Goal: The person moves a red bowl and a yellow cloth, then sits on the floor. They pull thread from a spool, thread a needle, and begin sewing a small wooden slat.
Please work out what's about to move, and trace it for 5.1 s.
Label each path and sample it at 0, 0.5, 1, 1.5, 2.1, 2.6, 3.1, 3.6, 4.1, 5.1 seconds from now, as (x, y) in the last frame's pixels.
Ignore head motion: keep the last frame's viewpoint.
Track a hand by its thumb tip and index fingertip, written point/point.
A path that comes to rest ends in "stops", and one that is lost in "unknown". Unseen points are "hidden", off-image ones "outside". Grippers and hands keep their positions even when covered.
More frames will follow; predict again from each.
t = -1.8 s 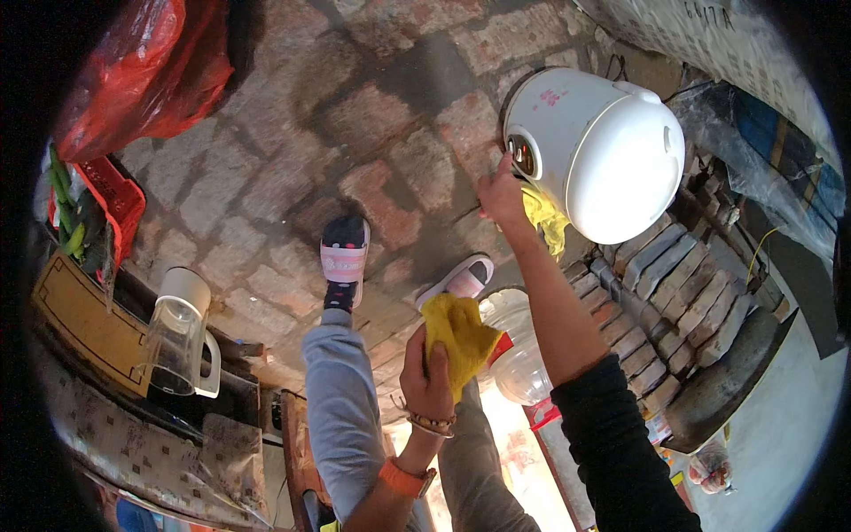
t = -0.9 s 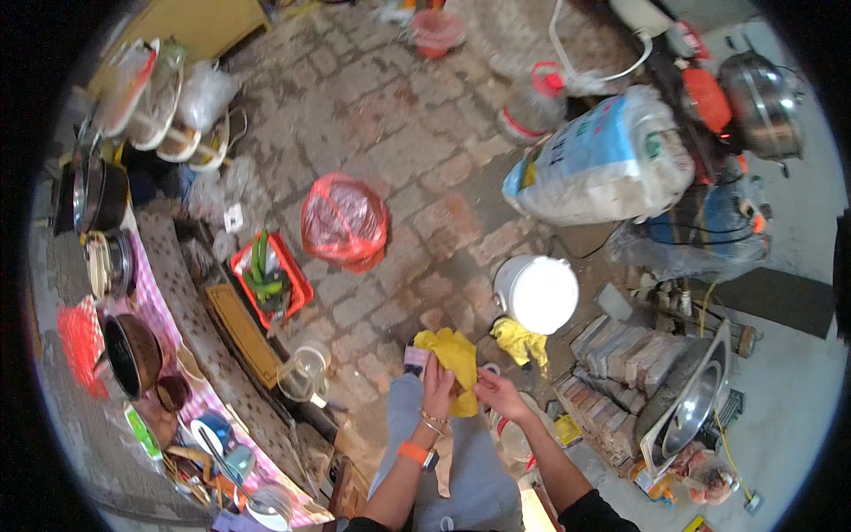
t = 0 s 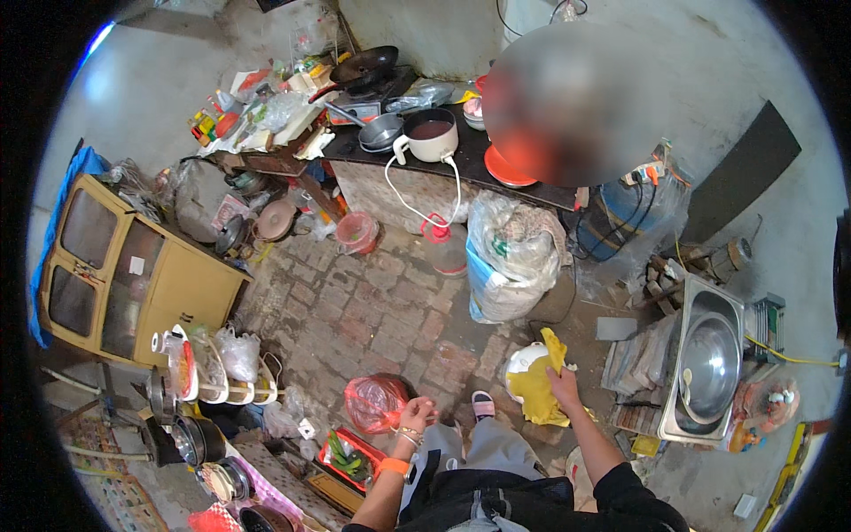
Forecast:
yellow cloth: (539, 384) (553, 390) (548, 376) (538, 401) (543, 424) (521, 375) (516, 358) (526, 351) (533, 331) (519, 307)
left hand: (429, 402)/(430, 399) (448, 359)/(451, 357) (387, 316)/(389, 314) (403, 231)/(406, 232) (445, 121)/(453, 124) (507, 84)/(506, 95) (502, 73)/(500, 79) (491, 67)/(489, 71) (469, 170)/(470, 170) (412, 154)/(415, 161)
right hand: (549, 368)/(551, 371) (572, 376)/(571, 376) (570, 373)/(571, 376) (564, 409)/(563, 411) (567, 432)/(568, 432) (544, 392)/(541, 393) (540, 374)/(535, 374) (551, 363)/(547, 365) (559, 339)/(554, 343) (550, 303)/(544, 311)

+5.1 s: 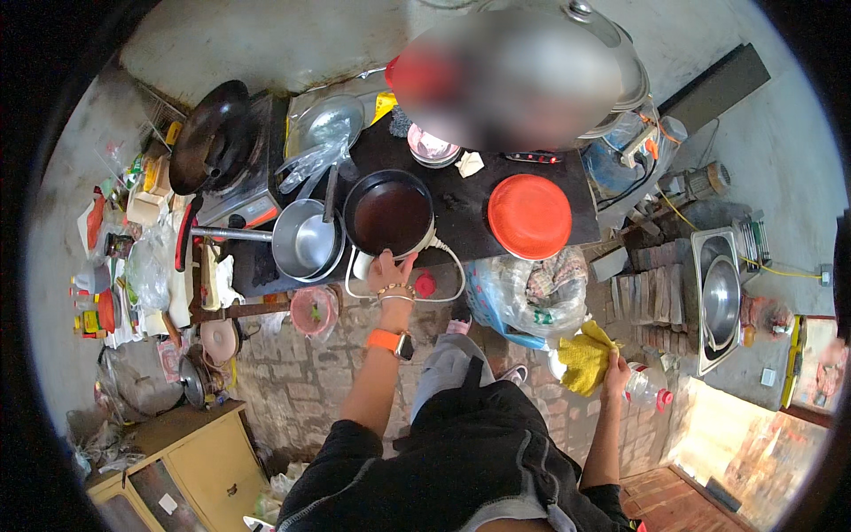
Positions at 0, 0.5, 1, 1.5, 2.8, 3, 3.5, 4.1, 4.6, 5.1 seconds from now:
yellow cloth: (584, 359) (586, 361) (584, 371) (583, 363) (580, 360) (583, 365) (581, 378) (586, 369) (584, 351) (552, 304)
white electric pot with cord: (388, 215) (388, 193) (386, 167) stops
clear plastic gloves: (314, 162) (314, 162) (314, 162) (314, 162) (314, 162) (314, 162) (311, 161) (306, 186) (451, 278) (459, 255)
left hand: (384, 250)/(389, 252) (379, 223)/(384, 233) (374, 197)/(381, 206) (373, 274)/(361, 264) (381, 278)/(380, 261) (338, 196)/(338, 188) (325, 167)/(326, 167) (279, 172)/(277, 162) (463, 238)/(462, 239) (477, 216)/(474, 216)
right hand: (615, 350)/(607, 352) (615, 354)/(608, 357) (613, 366)/(606, 368) (610, 358)/(604, 358) (608, 353)/(601, 353) (610, 361)/(601, 363) (607, 376)/(600, 376) (620, 354)/(610, 367) (590, 306)/(594, 305) (558, 243)/(555, 249)

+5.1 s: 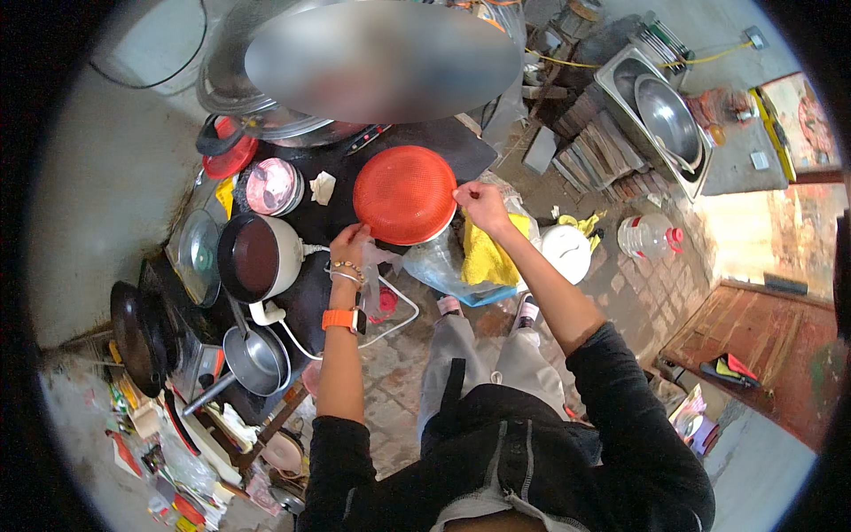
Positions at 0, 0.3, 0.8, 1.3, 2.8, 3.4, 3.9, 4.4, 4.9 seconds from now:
yellow cloth: (492, 253) (494, 255) (579, 296) (680, 378) (778, 289) (783, 240) (784, 235) (780, 212) (775, 174)
red plastic colander bowl: (404, 194) (413, 201) (549, 230) (699, 325) (791, 266) (790, 217) (791, 217) (788, 198) (780, 157)
small steel bowl of food: (428, 238) (436, 247) (580, 306) (669, 346) hidden hidden hidden (780, 195) (775, 166)
clear plastic gloves: (376, 273) (374, 275) (466, 275) (650, 316) (794, 241) (813, 199) (808, 192) (793, 176) (779, 163)
left hand: (366, 226)/(366, 226) (384, 245)/(372, 235) (479, 239)/(476, 236) (666, 299)/(662, 295) (798, 242)/(796, 241) (813, 192)/(814, 191) (811, 180)/(813, 176) (814, 184)/(817, 182) (771, 161)/(770, 161)
right hand: (456, 192)/(459, 199) (463, 203)/(462, 206) (578, 254)/(574, 253) (695, 350)/(691, 351) (783, 282)/(782, 282) (786, 233)/(785, 233) (789, 230)/(788, 231) (787, 210)/(785, 209) (779, 170)/(778, 170)

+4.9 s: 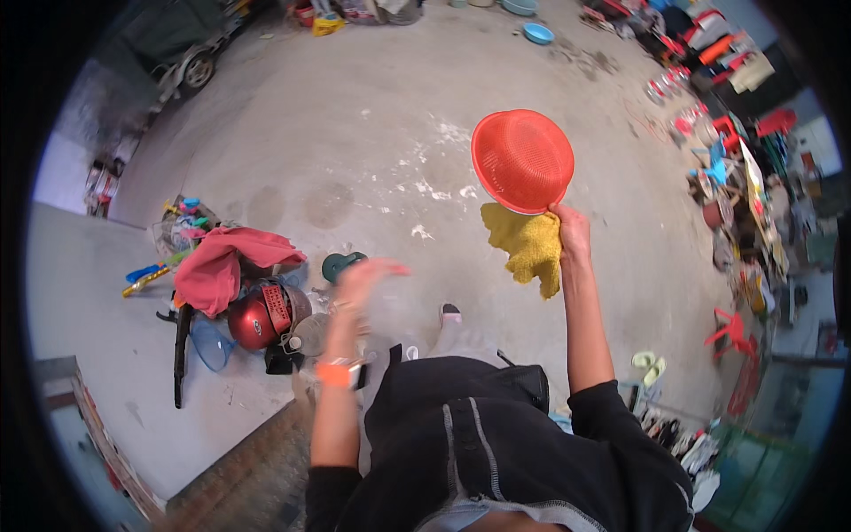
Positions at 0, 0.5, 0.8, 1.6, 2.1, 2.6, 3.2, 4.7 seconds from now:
yellow cloth: (527, 245) (168, 195) (163, 200) (204, 265) hidden hidden hidden hidden
red plastic colander bowl: (523, 160) (439, 120) (392, 106) (426, 108) (587, 140) (696, 193) (746, 239) (765, 221)
small steel bowl of food: (521, 210) (413, 152) (370, 139) (422, 145) hidden hidden hidden hidden
clear plastic gloves: (350, 301) (410, 215) (282, 222) (206, 289) (434, 139) (554, 113) (682, 150) (734, 179)
left hand: (388, 272)/(395, 269) (398, 188)/(404, 201) (263, 195)/(262, 202) (188, 296)/(191, 296) (431, 123)/(432, 127) (559, 105)/(560, 111) (685, 140)/(683, 145) (734, 170)/(734, 174)
right hand: (555, 209)/(549, 211) (473, 153)/(467, 157) (424, 135)/(419, 139) (460, 134)/(458, 139) (595, 180)/(592, 181) (690, 227)/(690, 227) (736, 258)/(736, 257) (763, 234)/(763, 234)

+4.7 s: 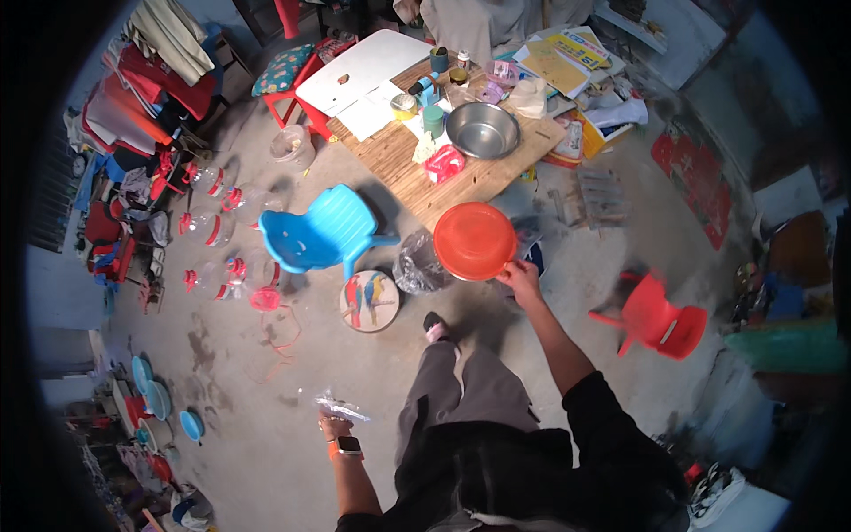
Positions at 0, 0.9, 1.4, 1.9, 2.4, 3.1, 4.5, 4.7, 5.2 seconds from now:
red plastic colander bowl: (475, 241) (454, 205) (410, 163) (409, 155) stops
clear plastic gloves: (340, 406) (386, 322) (390, 321) (415, 245) (435, 237) (409, 330) (410, 399) (423, 384) (443, 359)
left hand: (319, 401)/(329, 397) (374, 317)/(382, 316) (370, 314)/(379, 310) (400, 250)/(399, 247) (419, 249)/(418, 248) (385, 348)/(382, 337) (408, 396)/(408, 388) (420, 388)/(413, 383) (427, 370)/(432, 360)
right hand: (507, 263)/(505, 264) (485, 217)/(484, 219) (441, 168)/(440, 170) (457, 194)/(458, 202) (454, 223)/(447, 227) (422, 292)/(416, 301) (430, 407)/(418, 397) (427, 371)/(412, 356) (443, 344)/(429, 342)

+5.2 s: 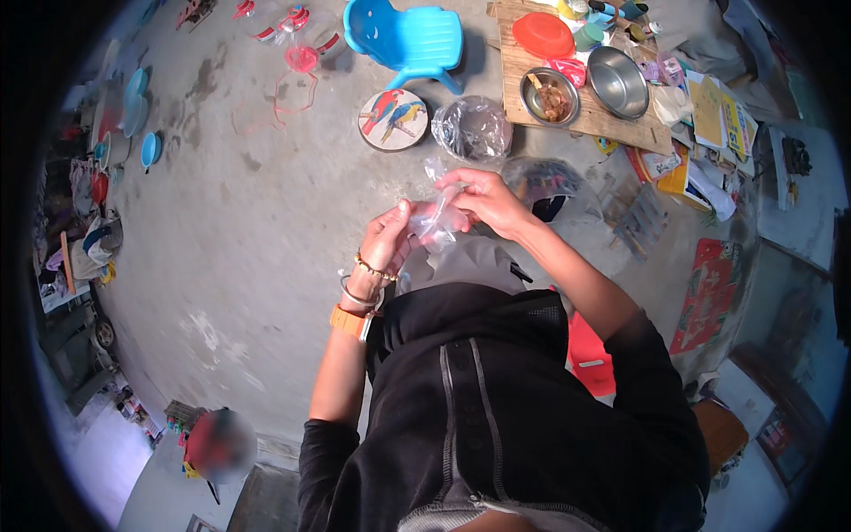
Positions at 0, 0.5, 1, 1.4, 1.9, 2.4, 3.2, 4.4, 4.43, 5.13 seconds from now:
clear plastic gloves: (437, 213) (398, 211) (342, 244) (349, 312) (352, 319) (352, 318) hidden hidden hidden (360, 274)
left hand: (416, 211)/(428, 205) (397, 210)/(386, 197) (338, 252)/(336, 245) (341, 321)/(334, 317) (348, 327)/(340, 324) (351, 327)/(343, 321) (404, 278)/(403, 269) (379, 306)/(387, 304) (375, 309)/(383, 309) (340, 295)/(346, 290)
right hand: (449, 199)/(436, 187) (409, 195)/(402, 192) (356, 244)/(344, 232) (376, 305)/(377, 293) (374, 297)/(385, 288) (366, 285)/(378, 282) (366, 293)/(375, 287) (363, 306)/(372, 300) (361, 308)/(371, 302) (373, 250)/(382, 256)

